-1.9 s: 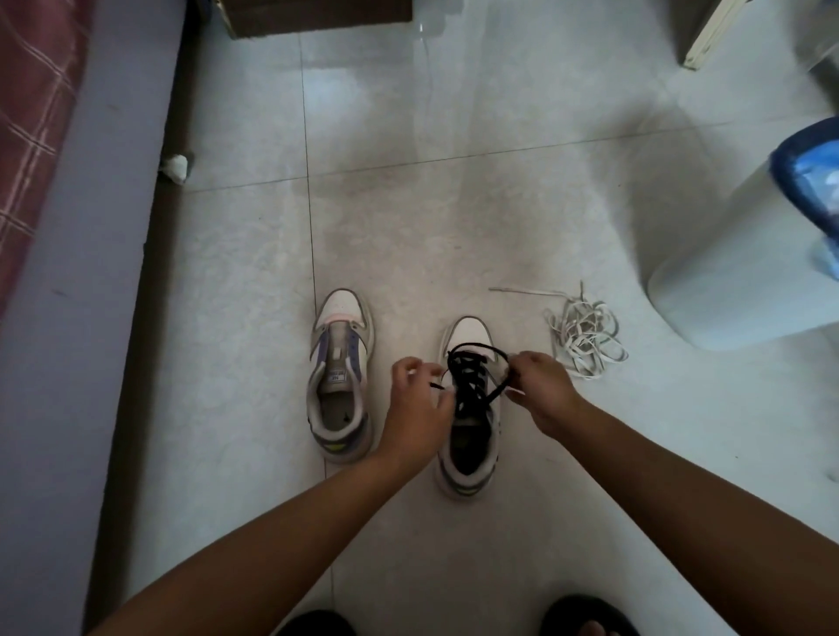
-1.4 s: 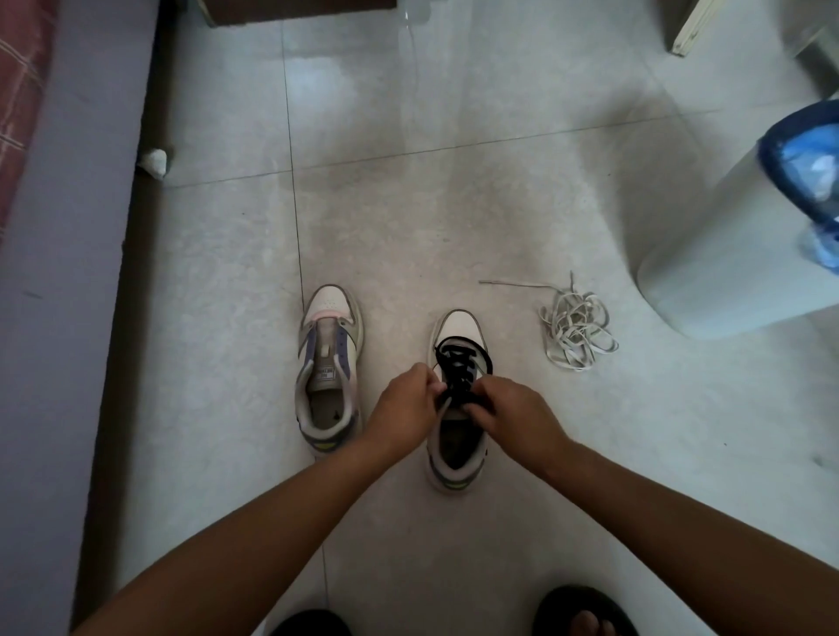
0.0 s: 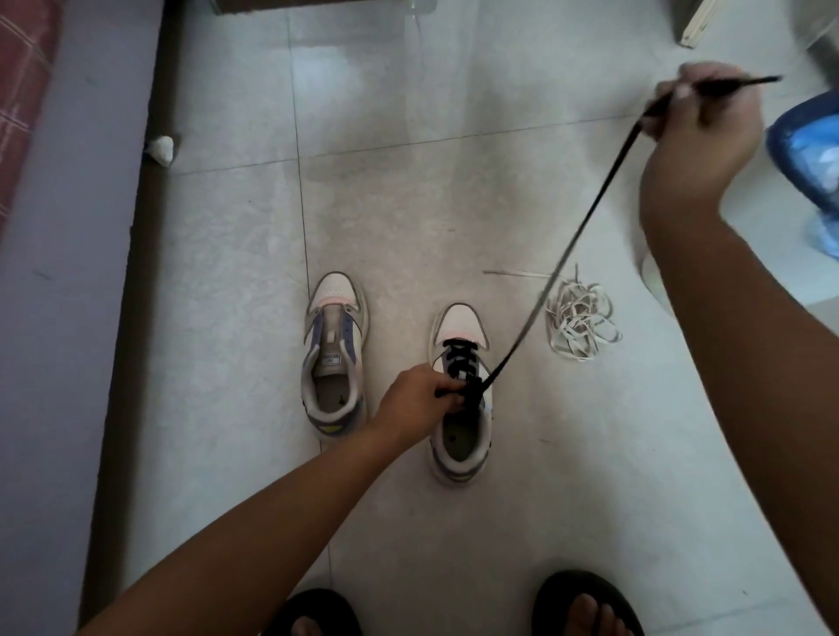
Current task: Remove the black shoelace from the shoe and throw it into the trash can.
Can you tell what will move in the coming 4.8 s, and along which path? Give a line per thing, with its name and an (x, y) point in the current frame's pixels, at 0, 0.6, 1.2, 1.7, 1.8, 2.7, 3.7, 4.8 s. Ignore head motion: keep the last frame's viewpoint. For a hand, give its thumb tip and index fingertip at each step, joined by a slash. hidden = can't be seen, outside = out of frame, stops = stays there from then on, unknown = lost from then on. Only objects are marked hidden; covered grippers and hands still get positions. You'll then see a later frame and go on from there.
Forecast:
white and purple sneaker with black lace: (460, 391) (461, 393) (462, 394) (456, 390) (456, 389) (470, 408) (471, 401) (497, 427)
black shoelace: (496, 370) (467, 340) (461, 356) (458, 359) (458, 360) (462, 384) (461, 367) (475, 393)
left hand: (458, 394)/(464, 378) (422, 222)/(438, 241) (459, 399)/(457, 381) (442, 384)/(438, 381) (442, 380)/(441, 377) (444, 331)/(443, 392) (421, 301)/(391, 280) (388, 300)/(400, 278)
right hand: (652, 116)/(654, 93) (451, 428)/(477, 341) (465, 375)/(468, 372) (456, 384)/(467, 350) (460, 383)/(466, 355) (479, 430)/(484, 404) (487, 404)/(490, 394) (503, 409)/(505, 405)

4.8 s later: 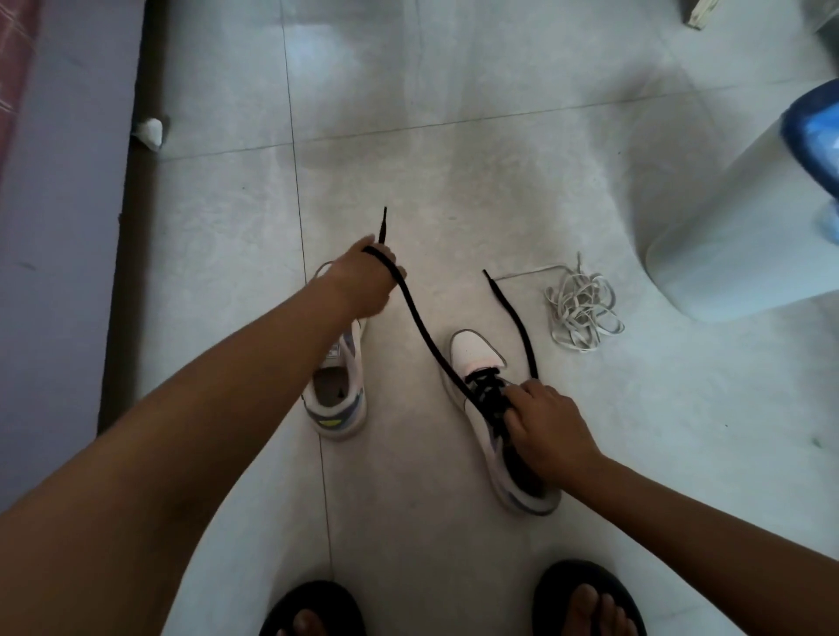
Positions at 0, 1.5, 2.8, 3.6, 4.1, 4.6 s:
white and purple sneaker with black lace: (498, 420) (484, 405) (504, 389) (496, 344) (482, 338) (510, 368)
black shoelace: (476, 386) (484, 378) (494, 363) (499, 327) (484, 314) (512, 363)
left hand: (388, 291)/(399, 268) (484, 400)/(470, 402) (500, 374)/(486, 395) (480, 350)/(456, 308) (451, 345)/(398, 263) (441, 408)/(379, 318)
right hand: (505, 402)/(507, 398) (499, 416)/(516, 414) (528, 396)/(531, 386) (513, 379)/(518, 361) (536, 363)/(570, 340) (601, 440)/(644, 403)

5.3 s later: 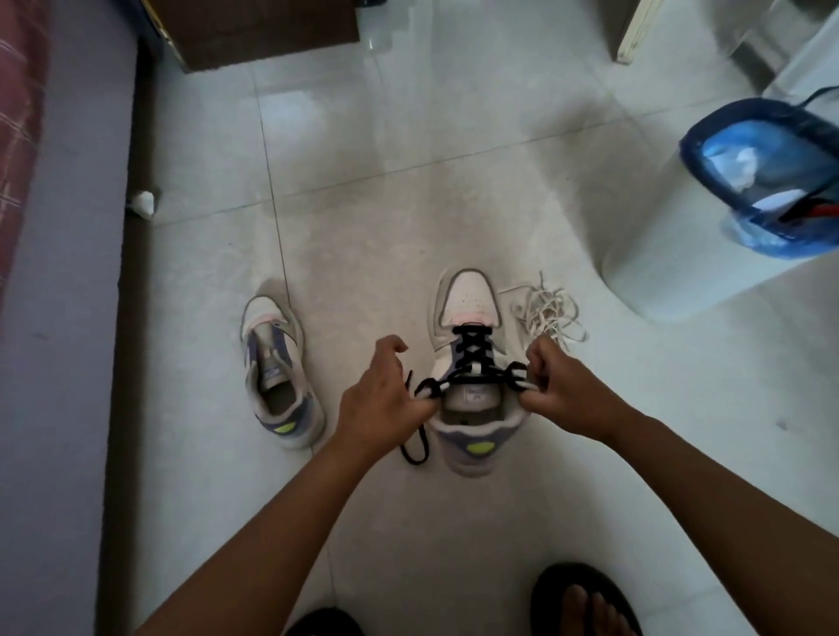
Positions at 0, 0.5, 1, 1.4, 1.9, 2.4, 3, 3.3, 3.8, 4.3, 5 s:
white and purple sneaker with black lace: (472, 371) (456, 403) (458, 402) (460, 394) (462, 395) (461, 398) (456, 382) (464, 382) (478, 397) (492, 408) (441, 407)
black shoelace: (471, 365) (454, 386) (453, 390) (456, 384) (454, 384) (459, 383) (456, 369) (466, 375) (480, 381) (491, 385) (448, 381)
left hand: (437, 393)/(410, 355) (460, 418)/(429, 429) (440, 393)/(431, 405) (426, 390)/(420, 373) (436, 365)/(448, 370) (405, 369)/(404, 376) (381, 332)/(398, 349) (397, 324)/(412, 350) (375, 338)/(374, 356) (373, 396)/(381, 361) (404, 418)/(403, 411)
right hand: (521, 397)/(535, 374) (469, 407)/(474, 376) (467, 401)/(480, 397) (494, 388)/(503, 381) (494, 375)/(500, 380) (501, 381)/(508, 381) (489, 372)/(488, 376) (502, 363)/(518, 377) (532, 359)/(549, 382) (530, 361)/(547, 382) (513, 339)/(517, 348)

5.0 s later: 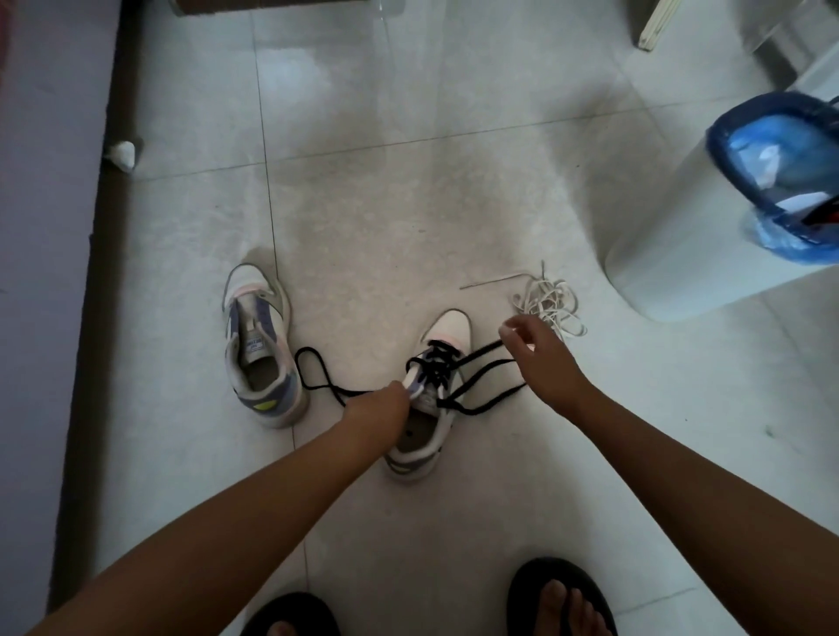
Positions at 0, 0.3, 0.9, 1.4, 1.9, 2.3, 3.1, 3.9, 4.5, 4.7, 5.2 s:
white and purple sneaker with black lace: (430, 393) (426, 391) (425, 391) (425, 392) (425, 396) (426, 398) (431, 403) (432, 401) (434, 401) (447, 399) (454, 400)
black shoelace: (440, 367) (431, 365) (445, 357) (431, 364) (428, 365) (425, 358) (410, 392) (439, 380) (439, 376) stops
left hand: (391, 402)/(391, 395) (388, 405)/(389, 397) (386, 405)/(385, 398) (418, 386)/(405, 373) (402, 396)/(417, 376) (399, 360)/(387, 359) (377, 428)/(367, 422) (435, 385)/(408, 381) (435, 377)/(422, 389) (431, 380)/(424, 402) (431, 380)/(421, 394)
right hand: (511, 328)/(515, 337) (462, 373)/(464, 404) (582, 275)/(587, 270) (425, 388)/(438, 368) (448, 390)/(437, 372) (438, 398)/(434, 374) (412, 386)/(431, 380) (570, 380)/(563, 389) (437, 417)/(457, 405) (458, 408)/(475, 400) (466, 404)/(480, 392)

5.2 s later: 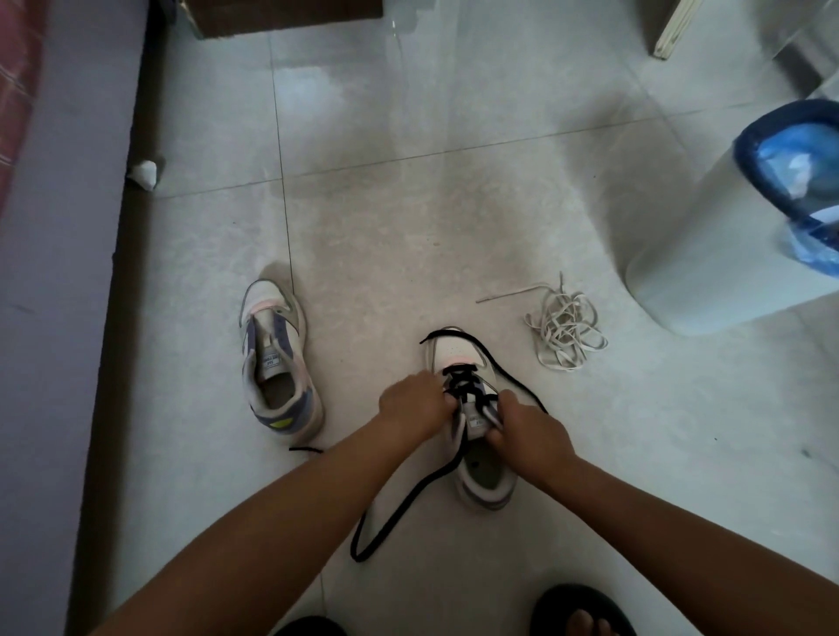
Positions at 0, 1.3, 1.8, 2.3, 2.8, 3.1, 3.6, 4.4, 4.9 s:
white and purple sneaker with black lace: (472, 417) (475, 426) (483, 423) (486, 425) (486, 428) (487, 432) (495, 439) (490, 435) (468, 435)
left hand: (448, 396)/(438, 411) (456, 399)/(452, 436) (304, 333)/(308, 330) (384, 358)/(365, 347) (499, 404)/(488, 406) (493, 416)/(493, 407) (517, 437)/(524, 420) (479, 481)/(454, 468) (437, 473)/(424, 471)
right hand: (484, 422)/(498, 409) (486, 428)/(505, 418) (499, 428)/(516, 422) (503, 431)/(515, 406) (500, 436)/(511, 411) (500, 451)/(517, 428) (510, 388)/(509, 370) (495, 415)/(515, 428) (496, 402)/(511, 407)

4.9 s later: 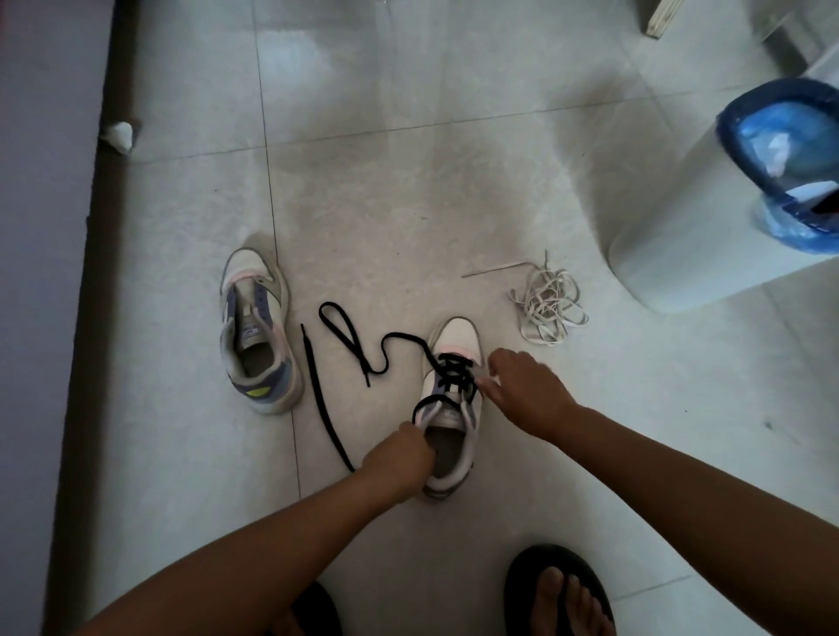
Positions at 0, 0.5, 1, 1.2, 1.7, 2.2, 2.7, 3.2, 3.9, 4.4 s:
left hand: (420, 441)/(407, 439) (423, 438)/(411, 435) (423, 437)/(411, 439) (417, 434)/(408, 434) (425, 437)/(411, 436) (424, 435)/(413, 437) (423, 434)/(409, 435) (432, 422)/(410, 422) (414, 385)/(434, 363) (415, 385)/(433, 377)
right hand: (479, 372)/(494, 378) (500, 366)/(499, 354) (523, 323)/(538, 328) (467, 384)/(481, 418) (499, 356)/(505, 391) (538, 333)/(539, 356) (491, 349)/(501, 356) (488, 359)/(509, 343) (475, 393)/(465, 375) (478, 403)/(463, 380)

